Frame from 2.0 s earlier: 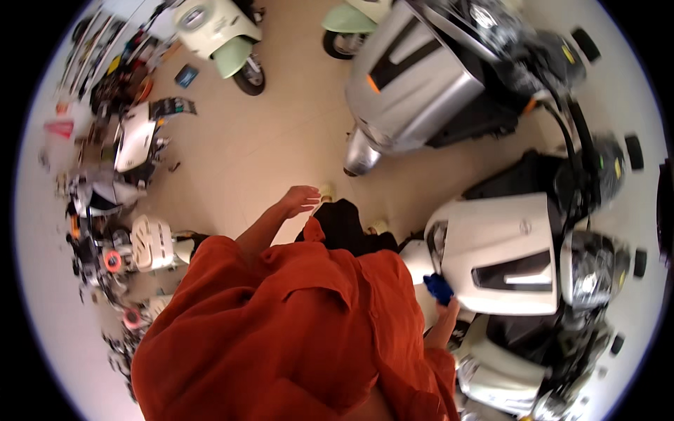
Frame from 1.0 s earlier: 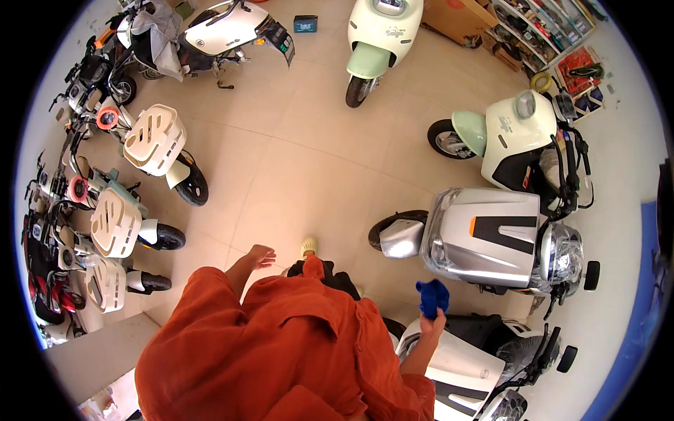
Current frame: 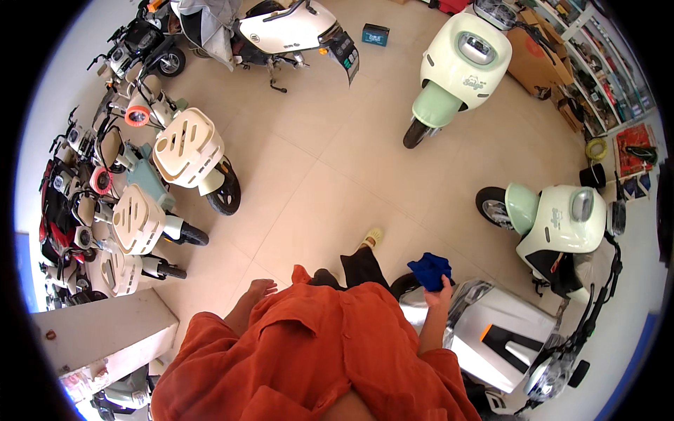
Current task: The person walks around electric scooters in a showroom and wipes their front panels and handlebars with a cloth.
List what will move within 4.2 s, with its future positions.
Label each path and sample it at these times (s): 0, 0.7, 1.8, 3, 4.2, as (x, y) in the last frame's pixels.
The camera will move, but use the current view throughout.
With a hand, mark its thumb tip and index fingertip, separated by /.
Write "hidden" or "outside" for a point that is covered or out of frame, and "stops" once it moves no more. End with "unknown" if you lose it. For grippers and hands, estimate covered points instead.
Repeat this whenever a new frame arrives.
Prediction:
blue cleaning cloth: (430, 270) (459, 179) (474, 32) stops
left hand: (272, 280)/(275, 282) (296, 232)/(299, 234) (282, 158)/(285, 160) (332, 105)/(336, 111) (350, 55)/(352, 61)
right hand: (445, 275)/(442, 271) (470, 182)/(467, 176) (468, 35)/(472, 30) (467, 32)/(469, 25) (466, 29)/(472, 22)

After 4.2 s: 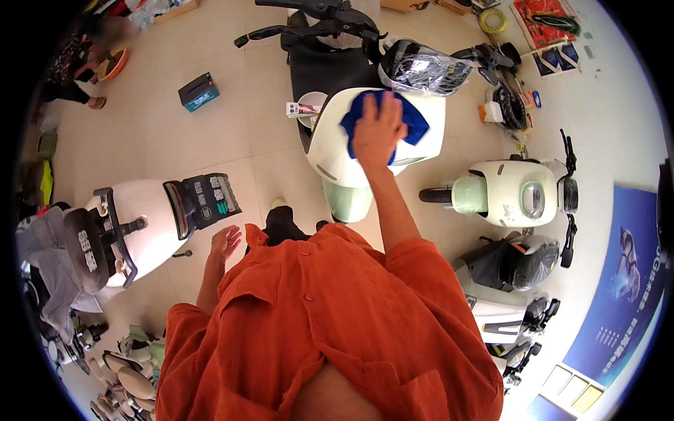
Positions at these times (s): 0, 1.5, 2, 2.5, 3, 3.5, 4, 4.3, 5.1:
blue cleaning cloth: (383, 122) (347, 118) (376, 114) (332, 151) (402, 131) (420, 146) (428, 124) (418, 96) (415, 90)
left hand: (229, 227)/(235, 225) (241, 253)/(249, 246) (223, 274)/(227, 270) (209, 248)/(211, 251) (213, 235)/(213, 237) (363, 151)/(368, 136) (417, 127)/(427, 107) stops
right hand: (366, 120)/(372, 99) (331, 139)/(324, 129) (375, 115)/(369, 100) (326, 174)/(326, 170) (406, 136)/(405, 119) (427, 145)/(421, 138) (426, 124)/(432, 114) (421, 97)/(425, 90) (420, 88)/(419, 79)

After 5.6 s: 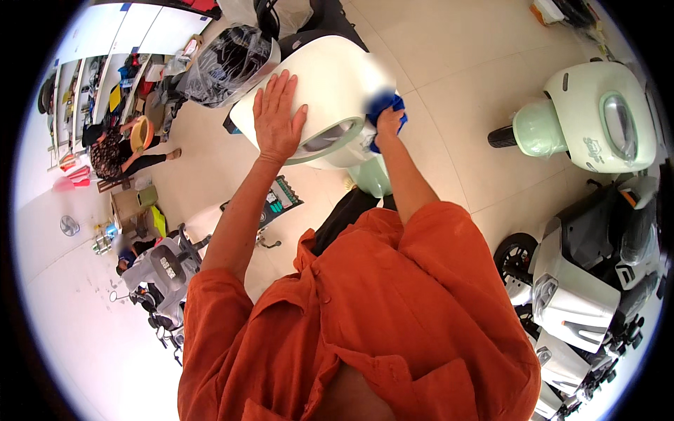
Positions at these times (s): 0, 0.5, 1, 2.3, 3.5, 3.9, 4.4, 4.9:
blue cleaning cloth: (384, 114) (366, 75) (362, 140) (644, 128) (645, 120) (644, 162) (642, 127) (649, 161)
left hand: (304, 106)/(296, 77) (303, 105)/(294, 77) (305, 104)/(296, 78) (285, 93)/(268, 76) (291, 94)/(272, 80) (293, 98)/(272, 85) stops
right hand: (390, 105)/(401, 110) (361, 70)/(373, 54) (372, 124)/(370, 125) (638, 117)/(645, 112) unknown

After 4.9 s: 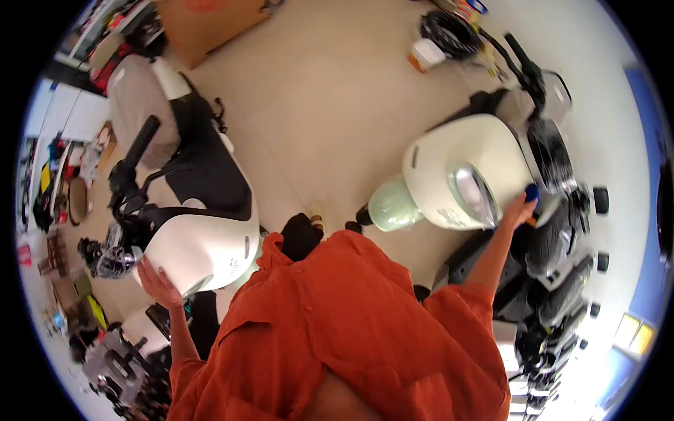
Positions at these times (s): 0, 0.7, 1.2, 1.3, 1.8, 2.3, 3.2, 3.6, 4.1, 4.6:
blue cleaning cloth: (531, 197) (454, 218) (519, 203) (494, 214) (444, 190) (436, 221) (419, 148) (459, 110) (418, 142) (345, 194)
left hand: (160, 271)/(145, 259) (145, 257)/(132, 251) (144, 260)/(131, 255) (144, 259)/(131, 254) (145, 260)/(131, 255) (144, 262)/(131, 257) (152, 264)/(137, 259) (157, 269)/(142, 262) (160, 271)/(146, 265) (163, 273)/(148, 267)
right hand: (522, 191)/(533, 193) (475, 220)/(474, 220) (515, 204)/(523, 203) (496, 211)/(503, 213) (454, 198)/(453, 193) (451, 216)/(444, 209) (436, 157)/(424, 153) (470, 105)/(477, 95) (421, 161)/(418, 156) (348, 183)/(341, 180)

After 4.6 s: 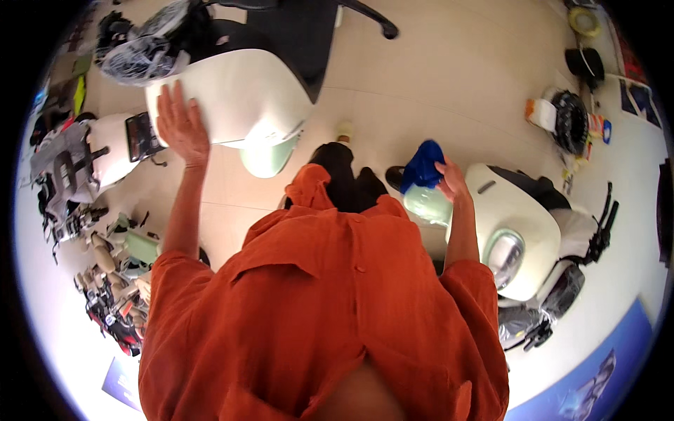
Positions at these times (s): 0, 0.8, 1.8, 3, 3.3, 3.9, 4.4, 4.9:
blue cleaning cloth: (423, 166) (246, 77) (311, 37) (251, 42) (261, 44) (223, 98) (270, 82) (163, 147)
left hand: (194, 99)/(180, 81) (188, 109)/(182, 89) (188, 110)/(182, 90) (185, 113)/(180, 92) (195, 103)/(180, 90) (181, 115)/(171, 96) (173, 117)/(169, 99) (129, 175)/(135, 143)
right hand: (436, 162)/(430, 152) (239, 82)/(253, 48) (311, 15)/(303, 17) (251, 30)/(255, 27) (256, 31)/(257, 29) (237, 128)/(205, 115) (272, 70)/(267, 65) (263, 85)/(244, 63)

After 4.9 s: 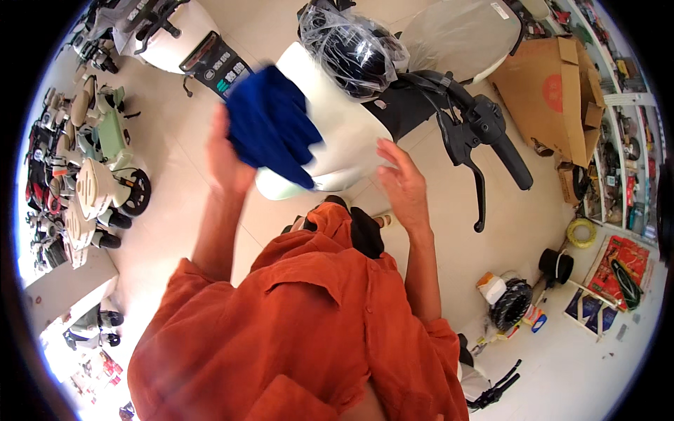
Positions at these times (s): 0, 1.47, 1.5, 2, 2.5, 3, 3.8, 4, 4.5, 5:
blue cleaning cloth: (271, 124) (294, 95) (286, 87) (294, 106) (380, 149) (427, 237) (486, 144) (492, 158) (533, 207) (516, 166)
left hand: (219, 106)/(253, 90) (313, 136)/(322, 105) (310, 124)/(317, 92) (335, 142)/(329, 103) (379, 183)/(388, 172) (443, 231)/(443, 228) (344, 139)/(357, 134) stops
right hand: (382, 171)/(385, 142) (388, 200)/(384, 191) (388, 200)/(385, 191) (391, 206)/(389, 197) (402, 214)/(399, 203) (440, 233)/(446, 214) (493, 154)/(522, 131) (497, 170)/(520, 141) (552, 212)/(557, 200) (512, 172)/(530, 152)

